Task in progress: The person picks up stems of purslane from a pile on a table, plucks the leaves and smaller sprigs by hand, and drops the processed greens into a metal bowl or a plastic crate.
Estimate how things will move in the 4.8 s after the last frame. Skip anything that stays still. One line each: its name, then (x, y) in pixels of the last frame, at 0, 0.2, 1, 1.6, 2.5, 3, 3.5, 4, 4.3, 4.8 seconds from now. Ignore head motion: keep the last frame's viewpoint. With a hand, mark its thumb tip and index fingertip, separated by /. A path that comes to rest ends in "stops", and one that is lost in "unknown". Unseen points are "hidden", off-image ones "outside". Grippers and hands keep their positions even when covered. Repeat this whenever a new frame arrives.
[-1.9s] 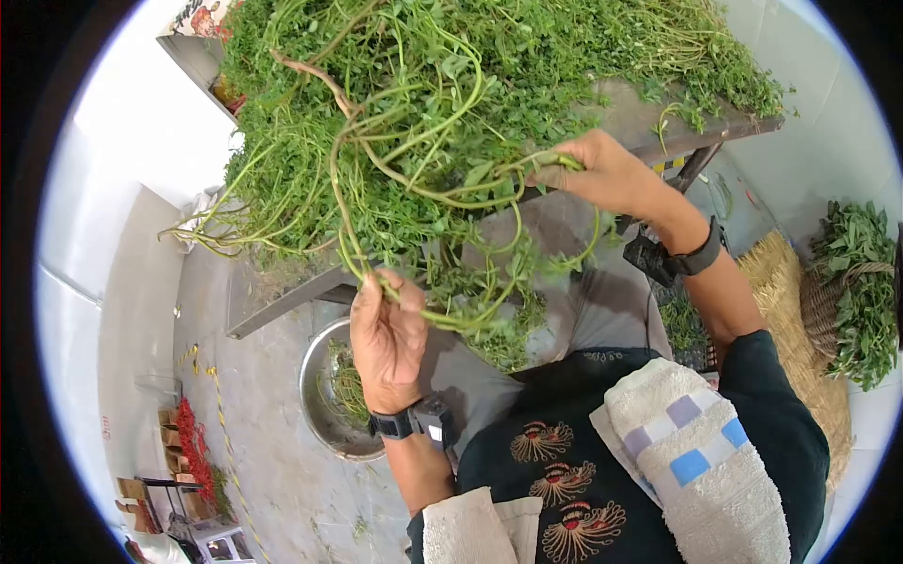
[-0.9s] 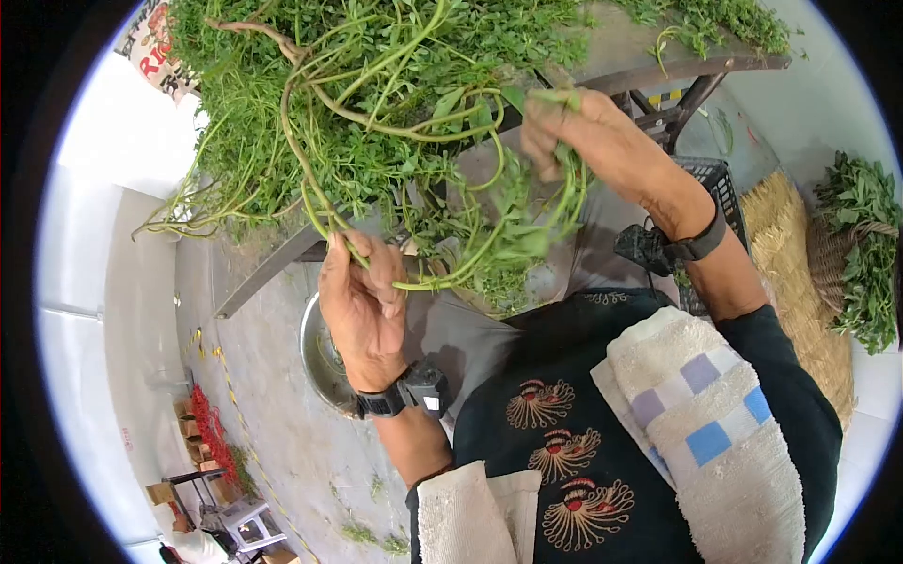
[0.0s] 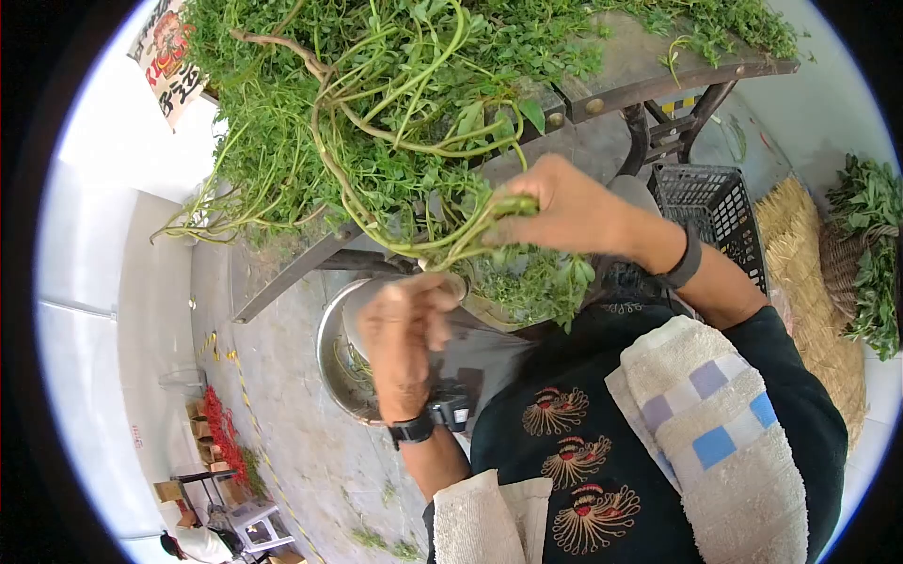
branched purslane plant with thick brown stem: (327, 82) (323, 75) (323, 73) (312, 79) (312, 79) (312, 79) (312, 79) (312, 79) (312, 79) (304, 80)
bunch of leafy purslane sprigs: (553, 268) (547, 280) (586, 269) (521, 232) (554, 305) (573, 258) (559, 248) (560, 216) (495, 216) (454, 213)
short bare green stem pieces: hidden hidden (467, 270) (439, 250) (446, 278) (441, 324) (460, 326) hidden hidden hidden
left hand: (396, 280)/(430, 279) (410, 252)/(434, 239) (391, 242)/(407, 239) (345, 181)/(377, 181) (350, 215)/(389, 217) (391, 248)/(409, 265) (418, 244)/(444, 249) (449, 272)/(434, 258) (352, 194)/(339, 195) (355, 172)/(359, 175)
right hand: (489, 242)/(488, 227) (501, 255)/(501, 236) (542, 167)/(535, 180) (489, 215)/(494, 192) (507, 285)/(493, 268) (526, 199)/(521, 206) (521, 184)/(525, 174) (513, 137)/(513, 130) (415, 145)/(423, 131) (356, 134)/(354, 137)

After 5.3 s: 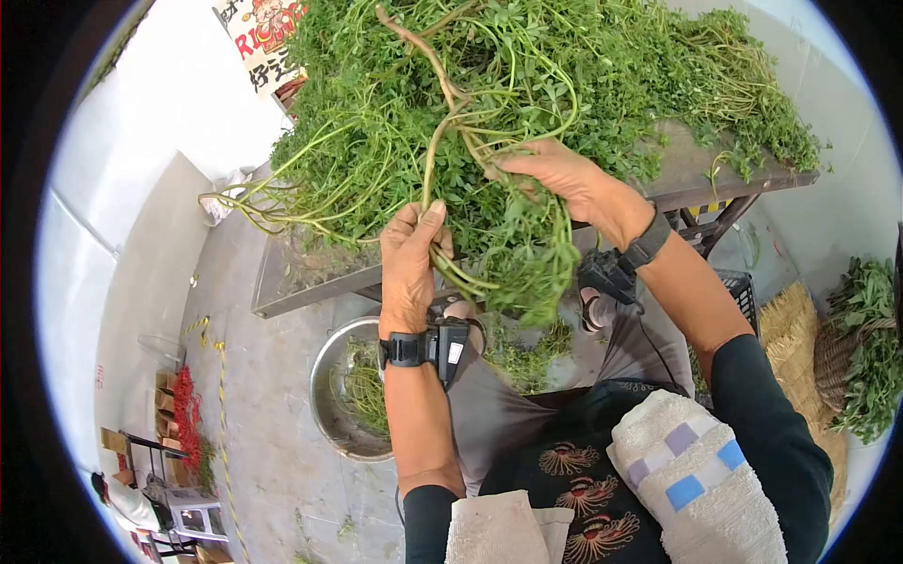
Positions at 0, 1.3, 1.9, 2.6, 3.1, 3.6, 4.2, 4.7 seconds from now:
branched purslane plant with thick brown stem: (454, 107) (459, 109) (481, 99) (482, 100) (480, 99) (477, 108) stops
bunch of leafy purslane sprigs: (539, 257) (596, 278) (574, 284) (584, 291) (578, 294) (558, 328) (558, 292) (581, 301)
single leafy purslane shoot: hidden hidden hidden (499, 199) (462, 221) (429, 237) (479, 237) (488, 249)
left hand: (441, 204)/(446, 212) (482, 150)/(486, 168) (411, 168)/(414, 168) (477, 215)/(470, 202) (457, 247)/(448, 232) (445, 263)/(449, 258) (487, 271)/(485, 249) (509, 283)/(506, 289)
right hand: (486, 166)/(485, 171) (555, 216)/(526, 215) (540, 230)/(542, 211) (544, 235)/(548, 216) (545, 235)/(549, 220) (527, 265)/(521, 257) (558, 212)/(543, 217) (570, 252)/(559, 235)

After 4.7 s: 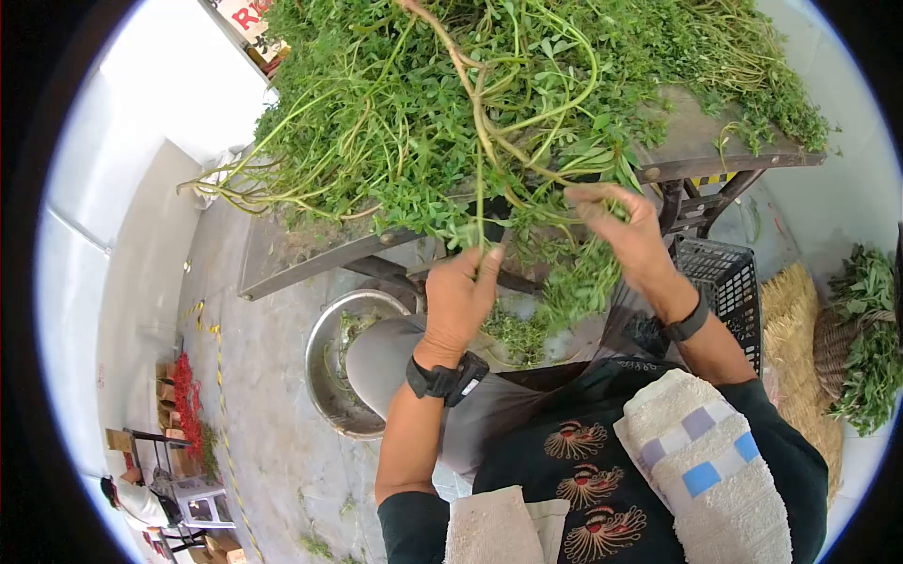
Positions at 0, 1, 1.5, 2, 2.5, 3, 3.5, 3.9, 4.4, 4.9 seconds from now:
bunch of leafy purslane sprigs: (583, 276) (582, 331) (691, 249) (740, 324) hidden hidden hidden hidden hidden hidden
bunch of long green purslane stalks: hidden hidden hidden (588, 102) (624, 107) (631, 127) (655, 159) (663, 158) (640, 152) (628, 135)
single leafy purslane shoot: (480, 219) (504, 257) hidden hidden hidden hidden hidden hidden hidden hidden
left hand: (502, 255)/(499, 261) (480, 238)/(501, 243) (479, 168)/(497, 162) (566, 105)/(560, 119) (575, 108)/(578, 134) (624, 141)/(618, 153) (626, 157)/(618, 186) (617, 172)/(604, 199) (617, 163)/(606, 191) (603, 145)/(589, 182)
right hand: (570, 222)/(558, 203) (547, 289)/(537, 272) (718, 171)/(704, 169) (742, 245)/(745, 226) (681, 77)/(651, 82) (694, 103)/(692, 104) (683, 184)/(676, 131) (650, 179)/(646, 135) (628, 178)/(610, 135) (697, 141)/(698, 129)

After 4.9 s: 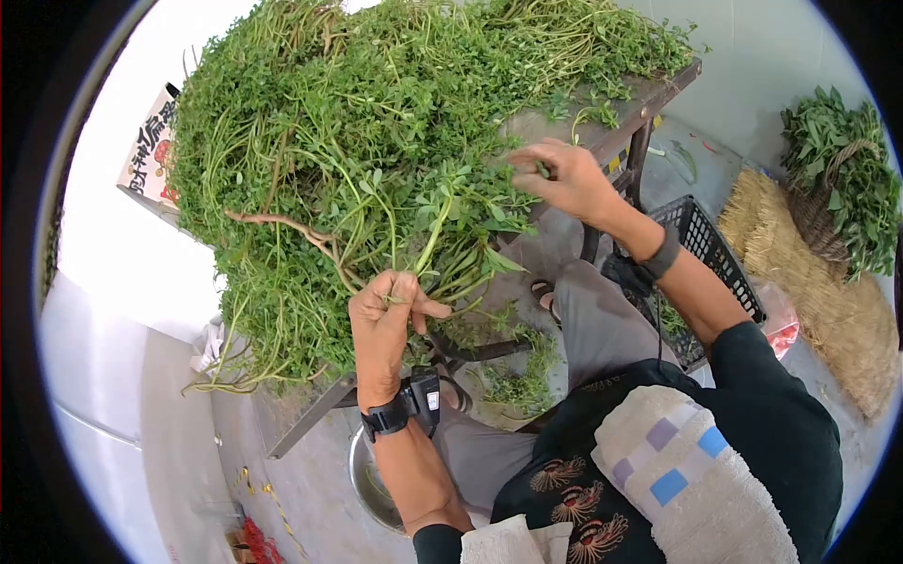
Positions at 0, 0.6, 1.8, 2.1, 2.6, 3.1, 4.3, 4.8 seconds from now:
bunch of long green purslane stalks: (430, 244) (379, 253) (389, 237) (396, 219) (387, 216) (388, 218) (337, 268) (282, 280)
left hand: (410, 272)/(421, 301) (368, 279)/(390, 310) (393, 264)/(384, 246) (387, 260)/(394, 244) (389, 255)/(406, 250) (383, 254)/(409, 254) (379, 248)/(393, 238) (311, 273)/(331, 285)
right hand: (515, 185)/(515, 169) (604, 152)/(615, 151) (419, 209)/(408, 194) (424, 203)/(416, 182) (422, 183)/(414, 175) (443, 147)/(440, 136) (381, 212)/(376, 205) (630, 197)/(632, 183)

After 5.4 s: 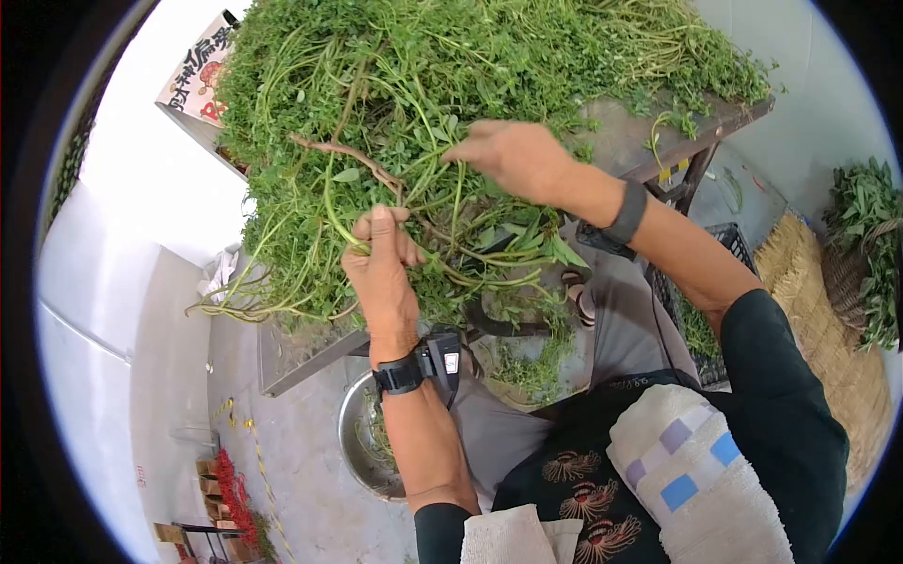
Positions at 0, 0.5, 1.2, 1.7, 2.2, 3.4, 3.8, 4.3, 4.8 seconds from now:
bunch of long green purslane stalks: (336, 221) (437, 203) (462, 196) (356, 206) (324, 217) (478, 190) (450, 199) (437, 204) (466, 212)
leafy purslane sprig: hidden hidden hidden hidden hidden (537, 90) (527, 113) (558, 181) (583, 194)
left hand: (382, 209)/(406, 216) (483, 210)/(495, 217) (504, 209)/(512, 226) (415, 201)/(438, 228) (363, 203)/(387, 221) (496, 208)/(497, 216) (478, 207)/(494, 211) (460, 214)/(476, 227) (487, 221)/(497, 233)
right hand: (481, 167)/(467, 162) (526, 186)/(527, 186) (569, 183)/(563, 174) (700, 178)/(695, 166) (505, 134)/(505, 130) (533, 112)/(525, 114) (550, 152)/(542, 141) (513, 167)/(494, 168) (532, 156)/(522, 153)

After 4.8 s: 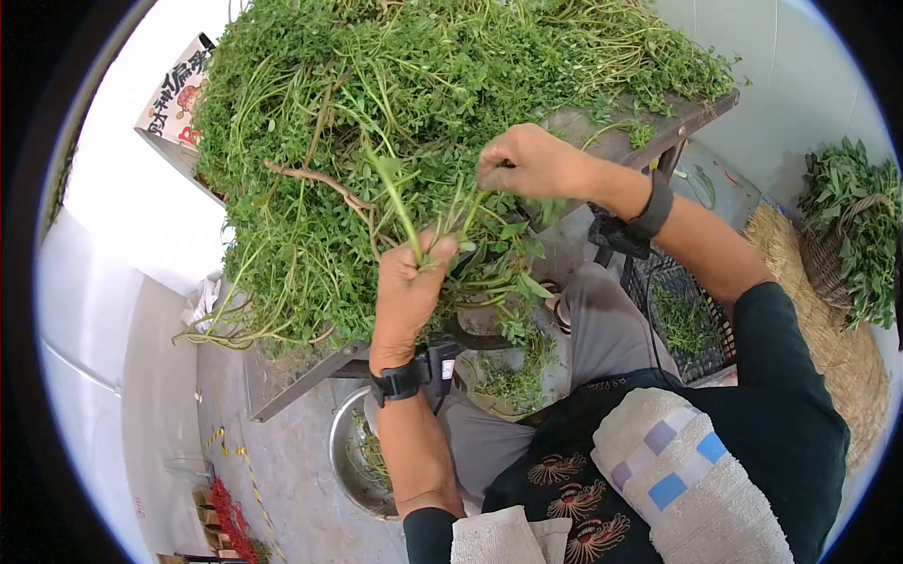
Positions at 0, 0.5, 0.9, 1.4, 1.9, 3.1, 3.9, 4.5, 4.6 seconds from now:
bunch of long green purslane stalks: (427, 233) (390, 221) (345, 215) (327, 221) (376, 208) (445, 216) (329, 241) (321, 244) (313, 251)
leafy purslane sprig: (539, 207) (550, 223) hidden hidden hidden hidden hidden hidden hidden
left hand: (445, 240)/(457, 251) (406, 225)/(427, 238) (371, 213)/(390, 234) (347, 206)/(369, 214) (413, 210)/(419, 203) (462, 229)/(455, 229) (354, 235)/(360, 229) (348, 234)/(363, 231) (337, 238)/(353, 237)
right hand: (489, 174)/(479, 171) (553, 133)/(551, 147) (648, 193)/(649, 188) (412, 164)/(400, 164) (450, 198)/(453, 197) (495, 222)/(500, 213) (418, 185)/(410, 178) (467, 136)/(480, 129) (479, 202)/(492, 183)

